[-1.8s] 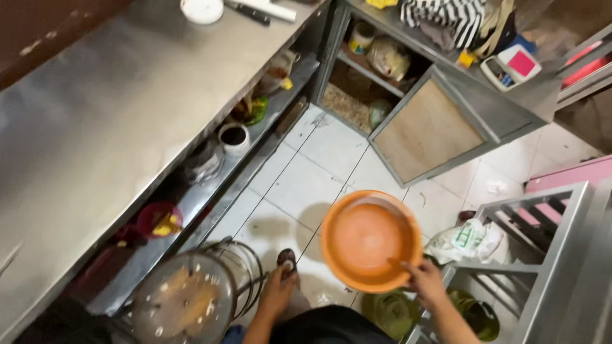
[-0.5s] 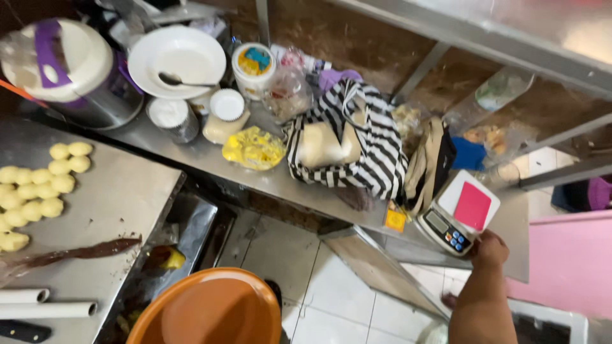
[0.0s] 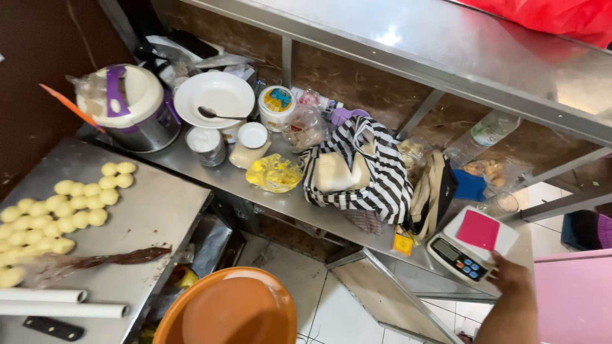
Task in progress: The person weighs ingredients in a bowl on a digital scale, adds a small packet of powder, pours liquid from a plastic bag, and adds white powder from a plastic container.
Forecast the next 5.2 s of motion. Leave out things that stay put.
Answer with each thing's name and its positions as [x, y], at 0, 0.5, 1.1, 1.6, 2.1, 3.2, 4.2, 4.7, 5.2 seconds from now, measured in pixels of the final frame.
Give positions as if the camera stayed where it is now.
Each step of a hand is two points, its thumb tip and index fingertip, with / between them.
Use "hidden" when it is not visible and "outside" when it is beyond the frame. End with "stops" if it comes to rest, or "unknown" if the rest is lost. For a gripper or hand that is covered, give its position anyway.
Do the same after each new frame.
white digital kitchen scale: [472, 245] [496, 272] outside outside outside stops
pink plastic scraper: [477, 229] [458, 224] [458, 224] [458, 224] [458, 224] [458, 224] [458, 224] hidden hidden
small red-and-white powder packet: [308, 98] [308, 98] [308, 98] [308, 98] [308, 98] [308, 98] [308, 98] [318, 98] [239, 153]
right hand: [493, 256]/[492, 267] [476, 239]/[482, 236] outside outside outside outside [331, 135]/[329, 136] [327, 108]/[332, 112] [269, 156]/[274, 163]

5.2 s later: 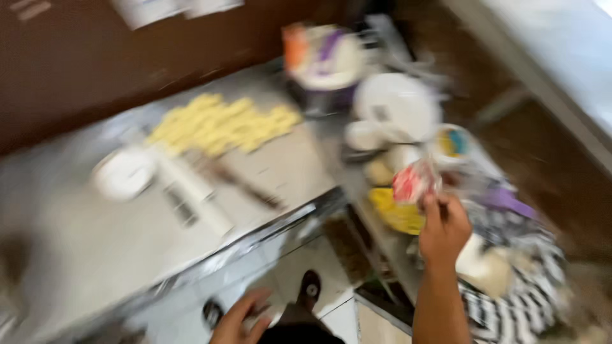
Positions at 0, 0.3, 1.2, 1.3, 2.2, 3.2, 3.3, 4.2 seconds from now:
small red-and-white powder packet: [414, 183] [146, 324] outside outside outside outside outside outside
left hand: [268, 319]/[269, 296] [156, 336]/[167, 309] outside outside outside outside outside outside
right hand: [432, 202]/[430, 209] [174, 325]/[173, 323] outside outside outside outside outside outside

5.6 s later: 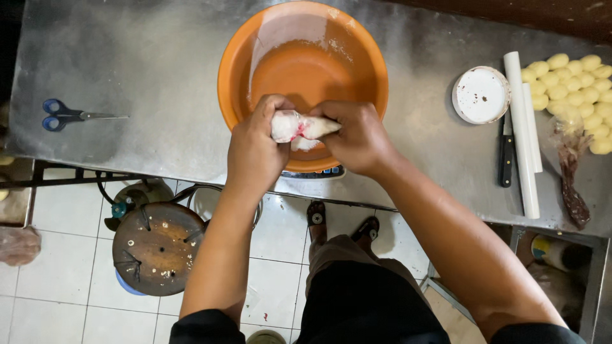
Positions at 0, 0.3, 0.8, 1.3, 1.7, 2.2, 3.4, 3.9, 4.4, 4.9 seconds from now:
small red-and-white powder packet: [301, 126] [305, 130] [302, 128] [290, 117] [270, 119] [302, 129] [301, 120] [302, 121] [275, 99] [307, 81]
left hand: [291, 135]/[293, 114] [300, 136]/[304, 113] [289, 120]/[296, 125] [292, 128]/[286, 113] [272, 130]/[266, 124] [293, 141]/[291, 127] [295, 131]/[293, 115] [300, 130]/[300, 112] [259, 108]/[262, 94] [240, 117]/[205, 99]
right hand: [320, 140]/[308, 128] [329, 133]/[312, 120] [332, 130]/[311, 121] [320, 117]/[316, 102] [306, 106]/[304, 103] [334, 111]/[324, 109] [324, 126]/[308, 120] [319, 126]/[308, 114] [302, 64]/[300, 79] [348, 73]/[337, 74]

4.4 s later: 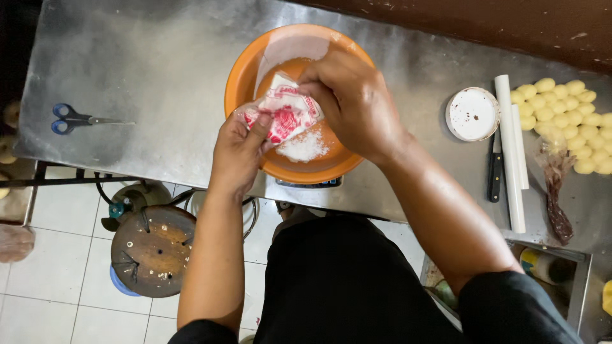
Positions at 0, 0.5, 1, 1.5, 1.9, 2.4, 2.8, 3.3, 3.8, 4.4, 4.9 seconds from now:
orange plastic bowl: [304, 103] [305, 102] [294, 106] [298, 82] [319, 75] [340, 72] [344, 73] [389, 69] [409, 93] [404, 117] [382, 122]
small red-and-white powder packet: [282, 112] [313, 98] [442, 189] [440, 170] stops
round white plastic lid: [472, 114] [472, 114] [472, 114] [465, 115] [428, 119] [440, 121] [440, 121] [400, 133] [389, 142] stops
left hand: [266, 120]/[269, 105] [247, 126]/[215, 108] [243, 142]/[226, 119] [256, 148]/[229, 129] [271, 141]/[248, 123] [287, 131]/[270, 113] [288, 137]/[268, 118] [325, 116]/[330, 108] [359, 129]/[368, 136] [359, 167]/[349, 100] [354, 148]/[353, 94]
right hand: [309, 84]/[307, 97] [351, 94]/[340, 94] [464, 178]/[461, 177] [477, 139]/[490, 146] [454, 128]/[469, 116] [400, 193]/[421, 137] [412, 171]/[437, 126] [429, 141]/[432, 142] [431, 128]/[444, 116] [428, 150]/[433, 150] [419, 145]/[430, 135]

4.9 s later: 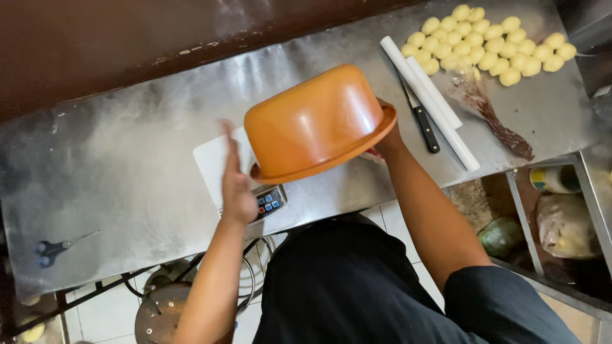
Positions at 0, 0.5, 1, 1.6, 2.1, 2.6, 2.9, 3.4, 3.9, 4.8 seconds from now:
orange plastic bowl: [320, 124] [320, 123] [326, 112] [197, 129] [215, 145] [222, 147] [202, 144] [122, 168] [132, 174] [142, 171]
white digital kitchen scale: [235, 178] [235, 178] [235, 178] [235, 178] [235, 178] [258, 216] [243, 211] [207, 216] stops
left hand: [234, 183]/[225, 136] [226, 177]/[213, 140] [224, 178]/[209, 143] [189, 201]/[156, 188] [171, 218]/[185, 212] [257, 236]/[221, 223] [239, 232]/[204, 224] [153, 232]/[98, 237] [149, 244]/[133, 229] [187, 267]/[178, 258]
right hand: [354, 132]/[359, 118] [355, 126]/[360, 109] [366, 119]/[366, 107] [300, 188]/[299, 172] [298, 220]/[275, 213] [302, 218]/[290, 198] [283, 208]/[277, 185] [242, 207]/[223, 182] [256, 209]/[234, 196] [344, 121]/[348, 111]

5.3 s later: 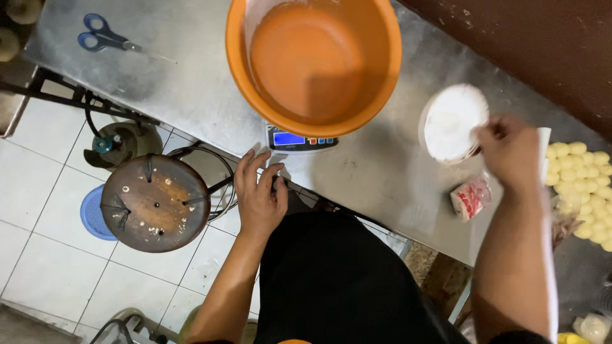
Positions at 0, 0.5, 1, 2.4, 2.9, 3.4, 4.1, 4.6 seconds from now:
round white plastic lid: [454, 123] [362, 42] [366, 38] [363, 40] [315, 63] [307, 79] [315, 74] [325, 67]
left hand: [277, 181]/[283, 171] [289, 193]/[294, 170] [333, 184]/[334, 148] [320, 200]/[320, 183] [321, 199]/[322, 184] [321, 198]/[320, 186] [275, 83]/[221, 29] [312, 65]/outside
right hand: [480, 136]/[479, 134] [404, 61]/[394, 56] [408, 59]/[403, 64] [406, 55]/[409, 67] [358, 79]/[356, 74] [342, 93]/[342, 86] [341, 89]/[344, 82] [351, 85]/[347, 74]

